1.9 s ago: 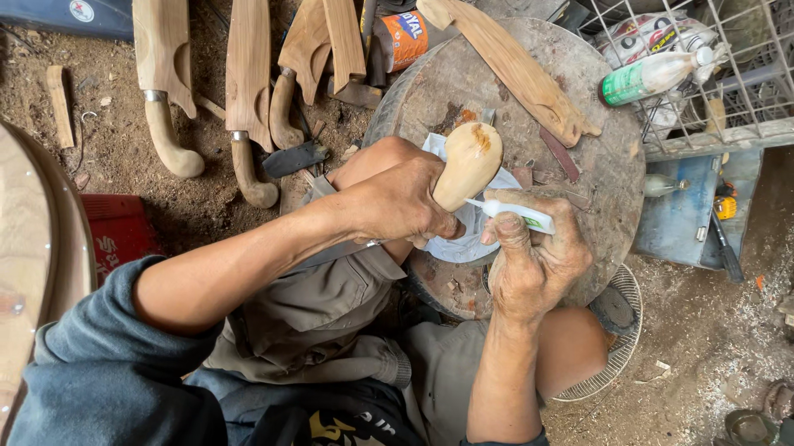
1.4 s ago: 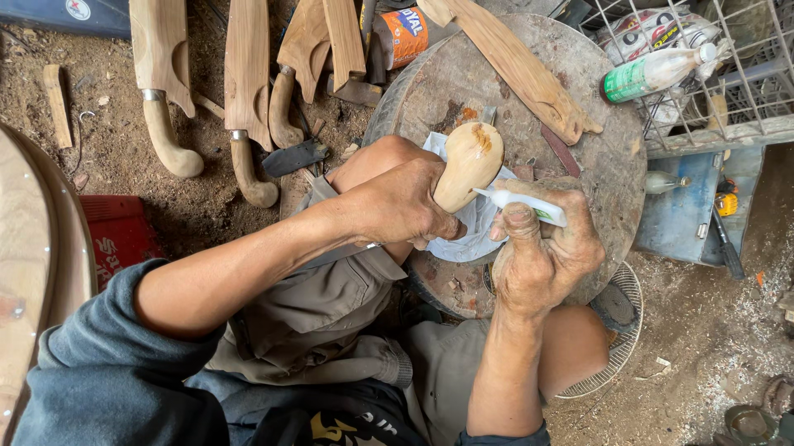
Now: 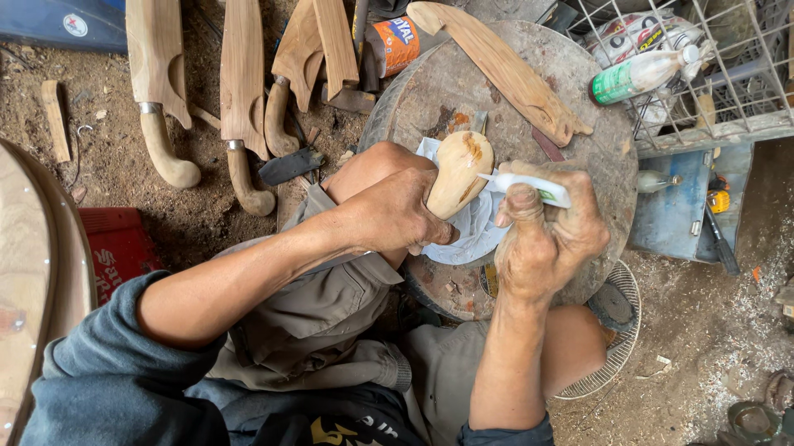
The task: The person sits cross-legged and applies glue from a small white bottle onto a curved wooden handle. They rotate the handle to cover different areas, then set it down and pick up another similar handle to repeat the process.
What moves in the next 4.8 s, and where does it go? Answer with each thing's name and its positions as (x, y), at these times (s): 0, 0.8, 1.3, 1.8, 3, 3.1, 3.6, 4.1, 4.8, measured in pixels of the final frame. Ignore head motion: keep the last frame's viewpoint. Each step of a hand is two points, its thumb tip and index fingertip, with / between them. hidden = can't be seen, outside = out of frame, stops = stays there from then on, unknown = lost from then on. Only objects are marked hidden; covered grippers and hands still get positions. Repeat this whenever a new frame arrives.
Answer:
machete with curved wooden handle: (450, 190) (448, 183) (430, 183) (394, 206) (390, 229) (387, 208) (401, 194) (400, 161) (422, 222)
small white glue bottle: (531, 187) (510, 202) (581, 212) (580, 237) (524, 221) (559, 218) (558, 219) (591, 234) (537, 234)
left hand: (443, 237)/(425, 207) (449, 238)/(432, 211) (424, 228)/(419, 204) (410, 252)/(427, 183) (410, 274)/(424, 222) (400, 258)/(416, 220) (408, 221)/(421, 211) (402, 200)/(414, 166) (443, 246)/(431, 249)
right hand: (520, 188)/(524, 178) (497, 197)/(500, 185) (592, 214)/(581, 202) (578, 245)/(567, 220) (520, 223)/(516, 203) (550, 224)/(544, 206) (557, 224)/(548, 209) (587, 244)/(580, 221) (524, 235)/(527, 219)

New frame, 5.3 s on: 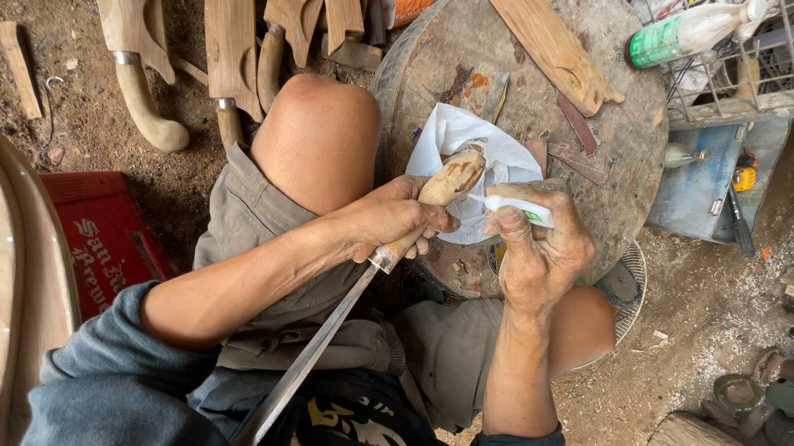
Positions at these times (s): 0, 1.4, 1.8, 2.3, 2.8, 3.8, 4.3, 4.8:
machete with curved wooden handle: (437, 192) (436, 194) (436, 195) (436, 196) (435, 197) (431, 209) stops
small white glue bottle: (519, 209) (525, 190) (531, 185) (539, 183) (542, 183) (536, 176) (534, 182) (533, 185)
left hand: (455, 222)/(457, 211) (453, 226)/(453, 216) (451, 229)/(453, 213) (452, 230)/(446, 221) (452, 230)/(445, 221) (439, 243)/(436, 240) (438, 243)/(440, 235) (438, 239)/(443, 231)
right hand: (504, 206)/(508, 189) (501, 185)/(513, 174) (516, 179)/(521, 170) (529, 179)/(528, 170) (531, 178)/(531, 172) (524, 172)/(518, 159) (522, 180)/(515, 167) (522, 180)/(515, 168)

